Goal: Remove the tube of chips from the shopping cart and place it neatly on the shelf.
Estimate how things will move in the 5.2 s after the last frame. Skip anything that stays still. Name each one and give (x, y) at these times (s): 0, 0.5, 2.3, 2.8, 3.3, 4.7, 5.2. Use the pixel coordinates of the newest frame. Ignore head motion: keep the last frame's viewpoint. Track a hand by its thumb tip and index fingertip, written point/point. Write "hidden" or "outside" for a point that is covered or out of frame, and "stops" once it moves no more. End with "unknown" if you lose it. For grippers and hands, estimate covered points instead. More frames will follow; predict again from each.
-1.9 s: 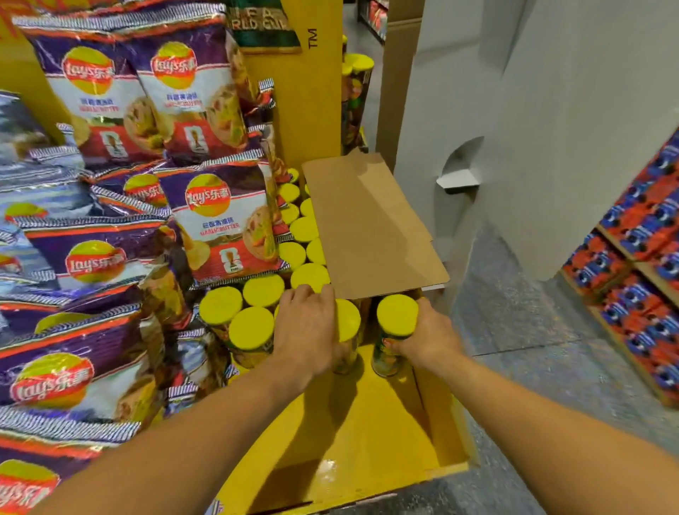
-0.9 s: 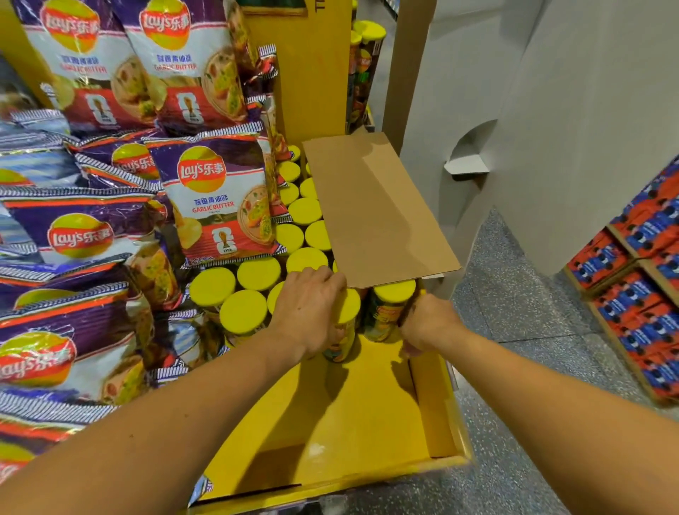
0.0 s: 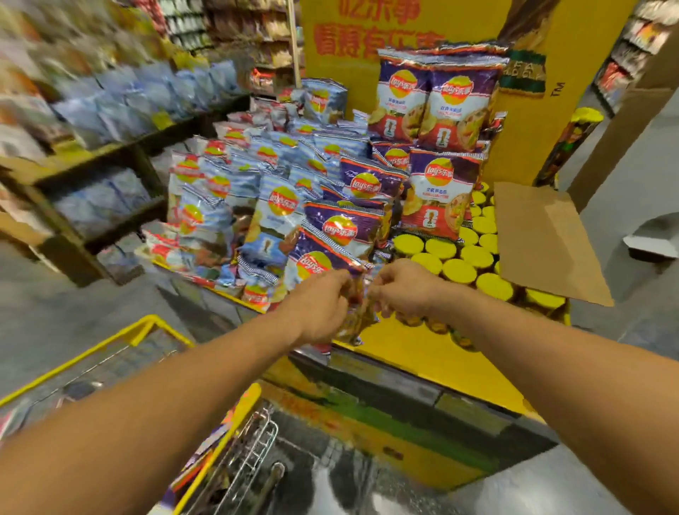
yellow-lidded red and black chip tube: hidden hidden (184, 473) (159, 421) (99, 399) (423, 301) (459, 325)
yellow-lidded red and black chip tube: hidden hidden (183, 404) (164, 380) (140, 384) (471, 314) (520, 340)
left hand: (340, 297)/(351, 296) (105, 389)/(126, 384) (164, 460)/(183, 425) (143, 434)/(161, 379) (95, 373)/(81, 345) (452, 295)/(435, 249) (471, 330)/(474, 288)
right hand: (371, 291)/(376, 304) (171, 368)/(181, 376) (211, 425)/(217, 398) (174, 415)/(181, 390) (147, 409)/(152, 366) (452, 325)/(470, 298) (501, 352)/(532, 337)

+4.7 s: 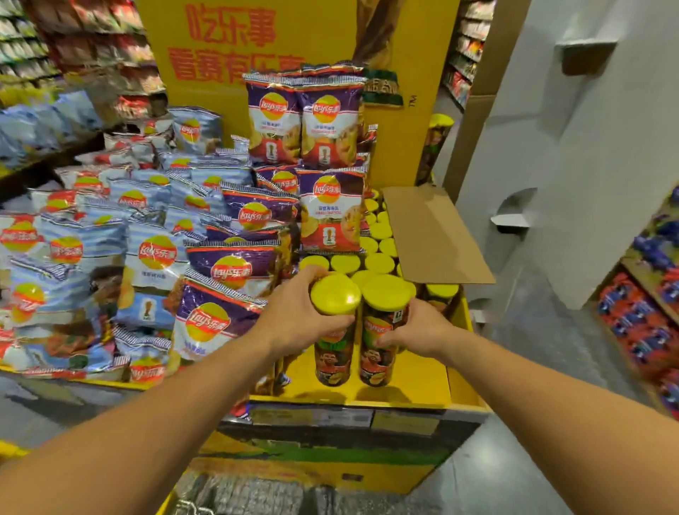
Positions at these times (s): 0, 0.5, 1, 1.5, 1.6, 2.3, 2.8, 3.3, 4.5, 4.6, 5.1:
yellow-lidded red and black chip tube: (334, 329) (379, 338) (380, 329) (377, 325) stops
yellow-lidded red and black chip tube: (382, 329) (434, 338) (421, 322) (424, 315) stops
left hand: (358, 319)/(333, 273) (390, 339)/(384, 296) (359, 336)/(376, 304) (356, 327)/(374, 299) (355, 329)/(366, 310) (107, 461)/(125, 444) outside outside outside outside outside
right hand: (367, 345)/(380, 310) (421, 351)/(443, 328) (420, 341)/(438, 332) (412, 359)/(414, 363) (400, 349)/(401, 356) (160, 424)/(163, 432) outside outside outside/(32, 514) outside outside/(6, 509)

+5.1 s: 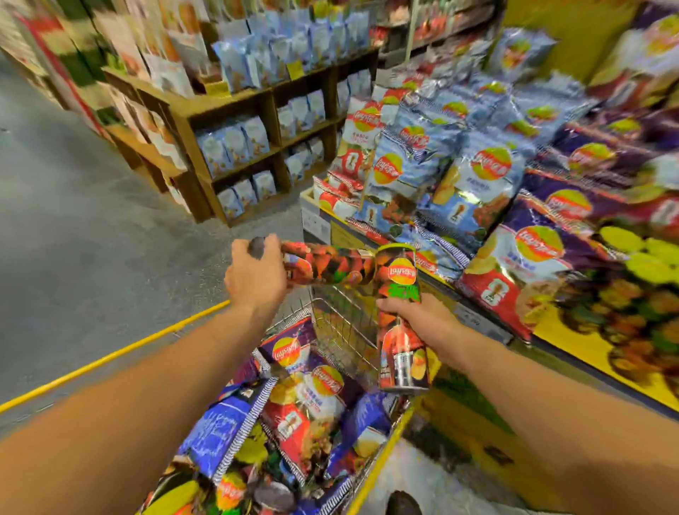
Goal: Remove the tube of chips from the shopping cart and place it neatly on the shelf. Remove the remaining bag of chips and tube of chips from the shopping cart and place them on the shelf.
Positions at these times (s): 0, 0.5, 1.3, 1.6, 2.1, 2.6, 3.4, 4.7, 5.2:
yellow-lidded red and black chip tube: (320, 265) (493, 296) outside outside (637, 288) (607, 288) (678, 315) hidden hidden
yellow-lidded red and black chip tube: (400, 316) (560, 340) outside outside (677, 318) (655, 306) outside hidden hidden
left hand: (274, 231)/(264, 243) (475, 376)/(475, 318) outside outside (641, 291)/(652, 253) (617, 277)/(624, 254) outside (189, 417)/(207, 399) (288, 338)/(286, 328)
right hand: (371, 306)/(380, 306) (522, 307)/(522, 305) outside outside (676, 326)/outside (652, 309)/outside outside (279, 387)/(292, 393) (321, 374)/(337, 347)

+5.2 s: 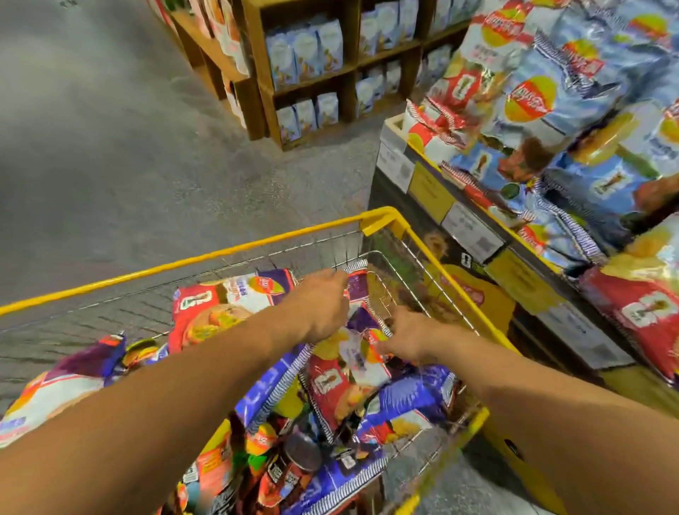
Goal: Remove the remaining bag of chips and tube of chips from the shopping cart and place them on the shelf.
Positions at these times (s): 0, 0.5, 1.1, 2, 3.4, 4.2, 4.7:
purple Lay's garlic butter bag: (354, 289) (341, 306) (334, 305) (546, 208) outside outside outside
purple Lay's garlic butter bag: (345, 370) (358, 359) (374, 337) outside outside outside outside
left hand: (346, 295)/(343, 282) (346, 300)/(332, 280) (349, 299)/(347, 268) (652, 164)/(637, 170) outside outside outside
right hand: (376, 343)/(395, 314) (374, 347)/(391, 338) (397, 336)/(399, 296) outside outside outside outside

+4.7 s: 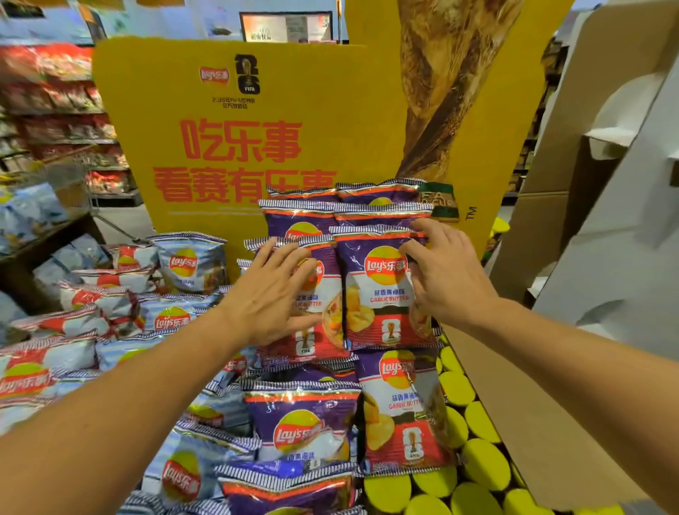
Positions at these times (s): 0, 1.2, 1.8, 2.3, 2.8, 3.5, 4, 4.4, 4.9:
purple Lay's garlic butter bag: (385, 289) (392, 301) stops
right hand: (404, 275)/(402, 249) outside unknown

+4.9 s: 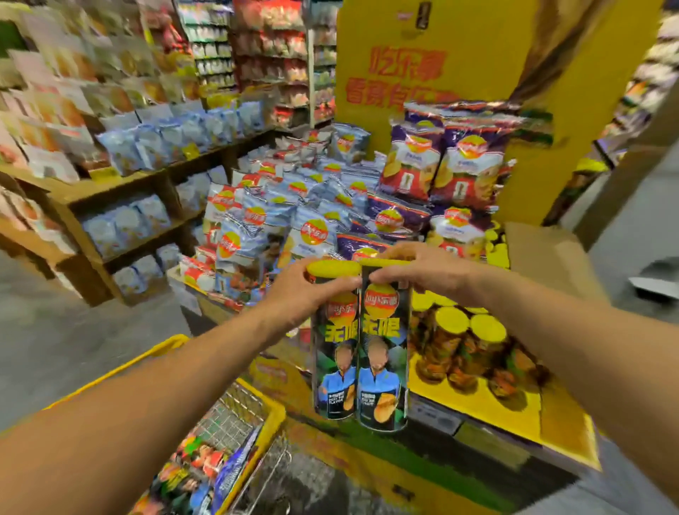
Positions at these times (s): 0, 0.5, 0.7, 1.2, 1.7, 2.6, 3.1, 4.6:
yellow-lidded blue and green chip tube: (335, 340) (430, 320) (424, 344) (416, 341) (412, 344) (406, 325) (406, 325) hidden
yellow-lidded blue and green chip tube: (383, 345) (461, 337) (449, 360) (440, 367) (436, 351) (433, 343) (433, 343) hidden
left hand: (360, 282)/(347, 274) (439, 325)/(436, 281) (419, 346)/(430, 312) (422, 333)/(429, 308) (415, 326)/(434, 305) (333, 372)/(335, 354) (298, 367)/(302, 362) (191, 445)/(176, 487)
right hand: (364, 275)/(373, 267) (466, 329)/(463, 286) (451, 368)/(446, 323) (448, 378)/(438, 345) (436, 347)/(444, 330) (346, 366)/(341, 357) (330, 368)/(333, 376) (208, 469)/(222, 459)

